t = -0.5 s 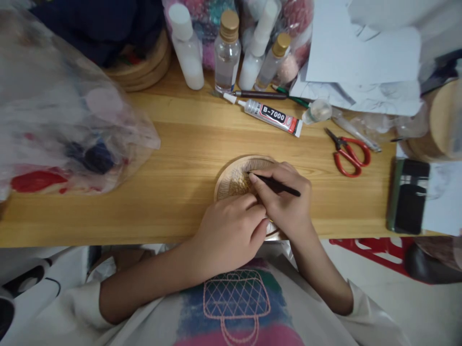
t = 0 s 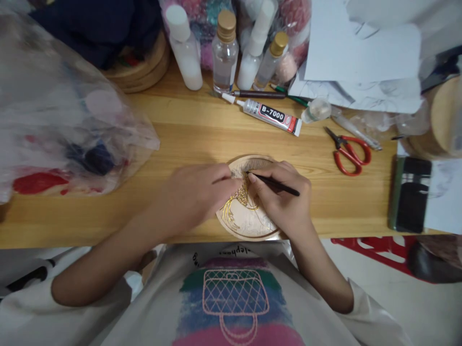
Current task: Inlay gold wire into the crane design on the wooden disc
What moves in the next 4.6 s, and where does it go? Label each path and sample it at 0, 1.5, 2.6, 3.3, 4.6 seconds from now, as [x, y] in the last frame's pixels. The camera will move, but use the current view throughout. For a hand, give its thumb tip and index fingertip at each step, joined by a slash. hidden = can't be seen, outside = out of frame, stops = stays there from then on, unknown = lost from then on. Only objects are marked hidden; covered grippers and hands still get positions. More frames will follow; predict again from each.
black tweezers: [275, 184] [276, 185] [277, 186] [275, 188] [308, 203]
left hand: [230, 185]/[231, 189] [247, 182]/[230, 183] [244, 183]/[234, 182] [235, 162]/[230, 166] [255, 189]/[251, 193]
right hand: [251, 176]/[249, 179] [252, 175]/[248, 180] [251, 176]/[249, 179] [251, 180]/[250, 180] [285, 188]/[286, 184]

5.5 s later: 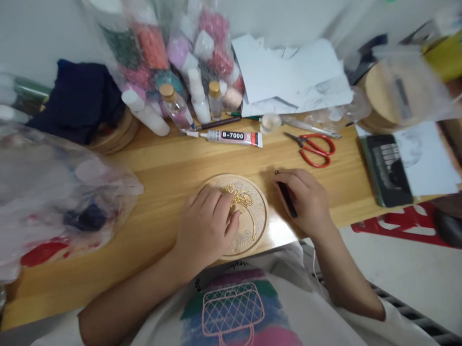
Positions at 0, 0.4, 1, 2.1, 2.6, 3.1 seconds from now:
black tweezers: [286, 196] [276, 177] stops
red-handled scissors: [312, 148] [310, 147] [326, 161] [307, 177] [308, 187] [297, 186]
left hand: [233, 208]/[233, 204] [229, 207]/[228, 218] [231, 206]/[228, 217] [232, 206]/[235, 198] [232, 207]/[239, 197] [235, 209]/[240, 201]
right hand: [277, 186]/[266, 182] [318, 149]/[309, 141] [312, 185]/[335, 165] [315, 191]/[312, 179] [317, 205]/[316, 184] [301, 197]/[300, 185]

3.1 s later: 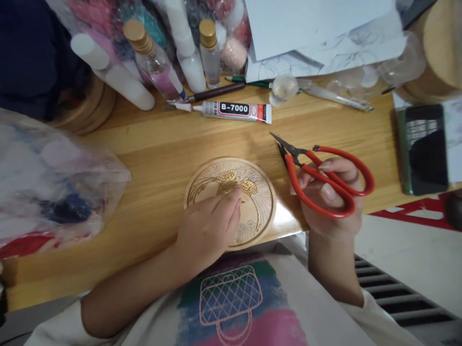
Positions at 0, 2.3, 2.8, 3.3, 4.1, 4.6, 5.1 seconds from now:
red-handled scissors: [320, 173] hidden hidden [286, 189] hidden hidden hidden
thin gold wire piece: hidden [243, 182] [243, 180] [241, 181] [244, 188] [266, 204] [285, 227]
left hand: [237, 199]/[242, 189] [234, 202]/[242, 188] [235, 202]/[242, 187] [234, 202]/[241, 188] [242, 199]/[242, 176] [259, 209]/[256, 245] [275, 228]/[270, 271]

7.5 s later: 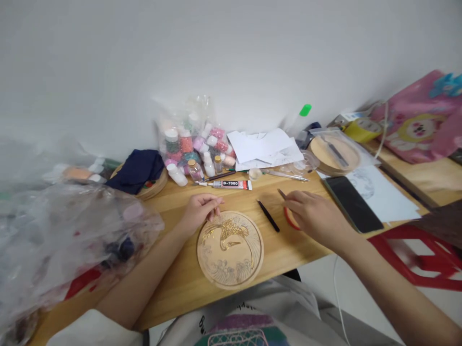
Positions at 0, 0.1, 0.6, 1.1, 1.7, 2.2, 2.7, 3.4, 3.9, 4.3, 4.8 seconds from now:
red-handled scissors: [290, 211] [292, 212] [301, 214] stops
B-7000 glue tube: [231, 184] [231, 184] [236, 188] [248, 210] [251, 198] [248, 197] [262, 197] [267, 206] stops
small white glue cap: [203, 183] [203, 183] [207, 183] [210, 208] [211, 212] [214, 209] [209, 212] [208, 216] stops
left hand: [227, 199]/[223, 205] [226, 198]/[222, 203] [218, 193]/[218, 199] [220, 202]/[218, 204] [222, 207]/[223, 209] [220, 208]/[223, 211] [217, 211]/[217, 216] stops
right hand: [293, 207]/[285, 210] [269, 196]/[261, 196] [245, 195]/[235, 188] [250, 219]/[250, 206] [252, 195]/[264, 195] [239, 189]/[239, 197] [257, 186]/[255, 198] [258, 197]/[256, 210] stops

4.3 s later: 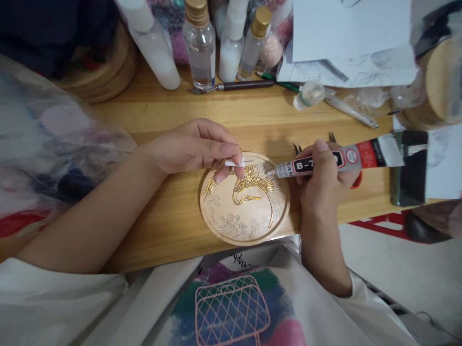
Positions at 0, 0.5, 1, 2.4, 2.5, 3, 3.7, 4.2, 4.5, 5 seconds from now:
B-7000 glue tube: [335, 160] [338, 160] [338, 161] [338, 160] [338, 160] [339, 161] [344, 177] [340, 177] [338, 178] [347, 178]
right hand: [316, 140]/[303, 163] [322, 136]/[306, 164] [323, 136]/[304, 164] [321, 138]/[303, 164] [321, 138]/[303, 165] [320, 140]/[303, 166] [320, 154]/[297, 174] [315, 156]/[293, 173] [312, 157]/[291, 175] [323, 154]/[298, 175]

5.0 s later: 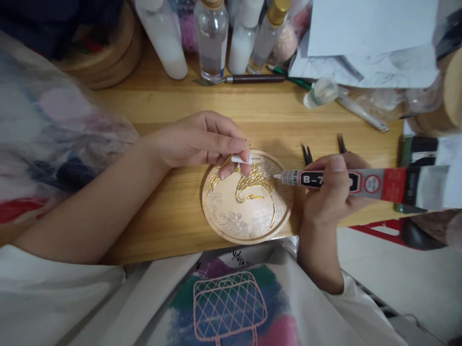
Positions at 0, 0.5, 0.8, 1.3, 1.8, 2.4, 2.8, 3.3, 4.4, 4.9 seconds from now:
B-7000 glue tube: [358, 182] [351, 180] [366, 168] [437, 164] hidden hidden hidden hidden [267, 117] [267, 117]
small white glue cap: [240, 160] [245, 158] [250, 159] hidden hidden hidden hidden hidden hidden [200, 120]
right hand: [334, 156]/[305, 176] [326, 158]/[301, 176] [366, 144]/[333, 165] outside/[424, 146] unknown

